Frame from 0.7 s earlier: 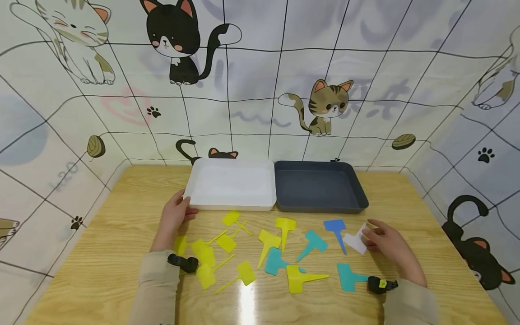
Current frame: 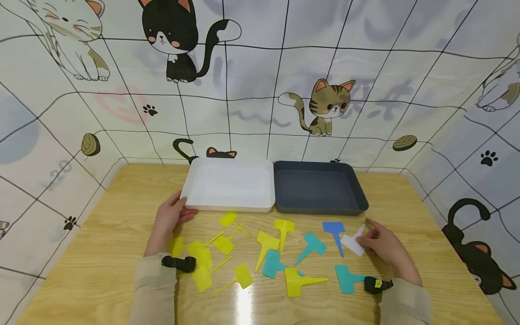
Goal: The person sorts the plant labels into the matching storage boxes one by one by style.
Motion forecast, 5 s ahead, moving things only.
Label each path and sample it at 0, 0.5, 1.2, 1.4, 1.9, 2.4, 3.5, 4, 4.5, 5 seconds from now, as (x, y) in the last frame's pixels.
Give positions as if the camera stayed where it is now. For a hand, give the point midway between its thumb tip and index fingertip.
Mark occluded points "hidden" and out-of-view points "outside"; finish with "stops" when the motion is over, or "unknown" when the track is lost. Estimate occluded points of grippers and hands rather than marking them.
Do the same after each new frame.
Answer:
white T-shaped plant label: (354, 243) (355, 243) (363, 244) (360, 241) (354, 232) (359, 230) (365, 195) (348, 204) stops
right hand: (365, 229) (363, 232) (384, 240) (384, 241) (378, 243) (379, 248) (386, 213) (371, 209) (369, 208) (364, 209)

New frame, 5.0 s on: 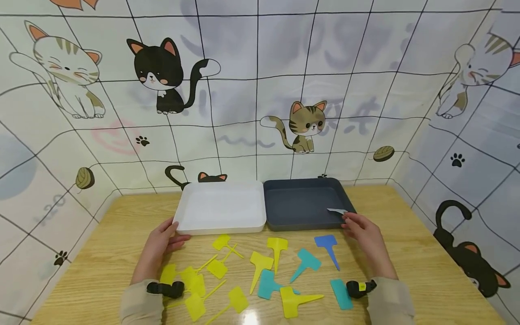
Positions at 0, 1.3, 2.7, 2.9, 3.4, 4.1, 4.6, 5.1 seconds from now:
right hand: (350, 216) (342, 222) (327, 236) (331, 241) (333, 242) stops

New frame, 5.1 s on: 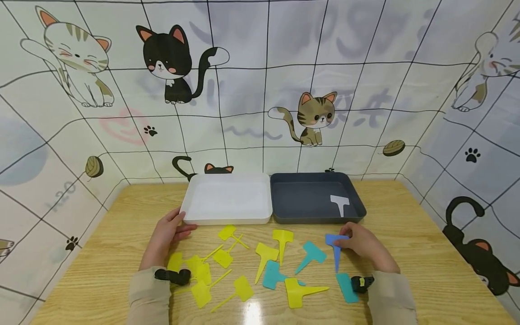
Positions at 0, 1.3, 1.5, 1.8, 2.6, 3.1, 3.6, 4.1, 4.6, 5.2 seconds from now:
blue T-shaped plant label: (336, 244) (340, 206) (339, 206) (337, 207) (333, 210) (333, 210) (332, 211) stops
right hand: (341, 240) (353, 206) (349, 207) (344, 210) (338, 215) (337, 216) (337, 217) (337, 218) (339, 216) (346, 205)

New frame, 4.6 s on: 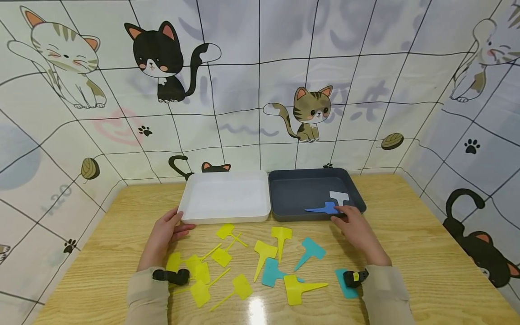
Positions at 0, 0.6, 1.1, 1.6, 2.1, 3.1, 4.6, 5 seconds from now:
teal T-shaped plant label: (344, 284) (344, 284) (344, 284) (346, 283) (346, 282) (349, 284) (350, 238) (346, 221)
right hand: (337, 212) (344, 201) (337, 223) (340, 281) (342, 288) (348, 289) (360, 236) (359, 219)

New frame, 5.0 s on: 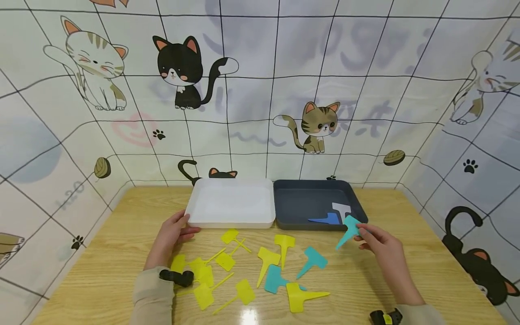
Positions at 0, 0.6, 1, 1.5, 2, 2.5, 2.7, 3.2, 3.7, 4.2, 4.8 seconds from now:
teal T-shaped plant label: (350, 229) (325, 207) (319, 206) (320, 212) (314, 216) (314, 214) stops
right hand: (362, 228) (339, 212) (332, 210) (330, 212) stops

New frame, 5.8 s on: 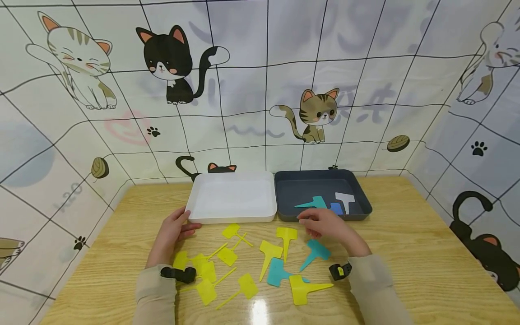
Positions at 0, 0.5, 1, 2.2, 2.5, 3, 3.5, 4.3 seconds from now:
yellow T-shaped plant label: (287, 237) (286, 237) (286, 236) (292, 237) (292, 237) (293, 226) (297, 215) (316, 192)
right hand: (302, 221) (292, 231) (289, 234) (300, 236) (300, 234) (301, 224) (306, 212) (328, 197)

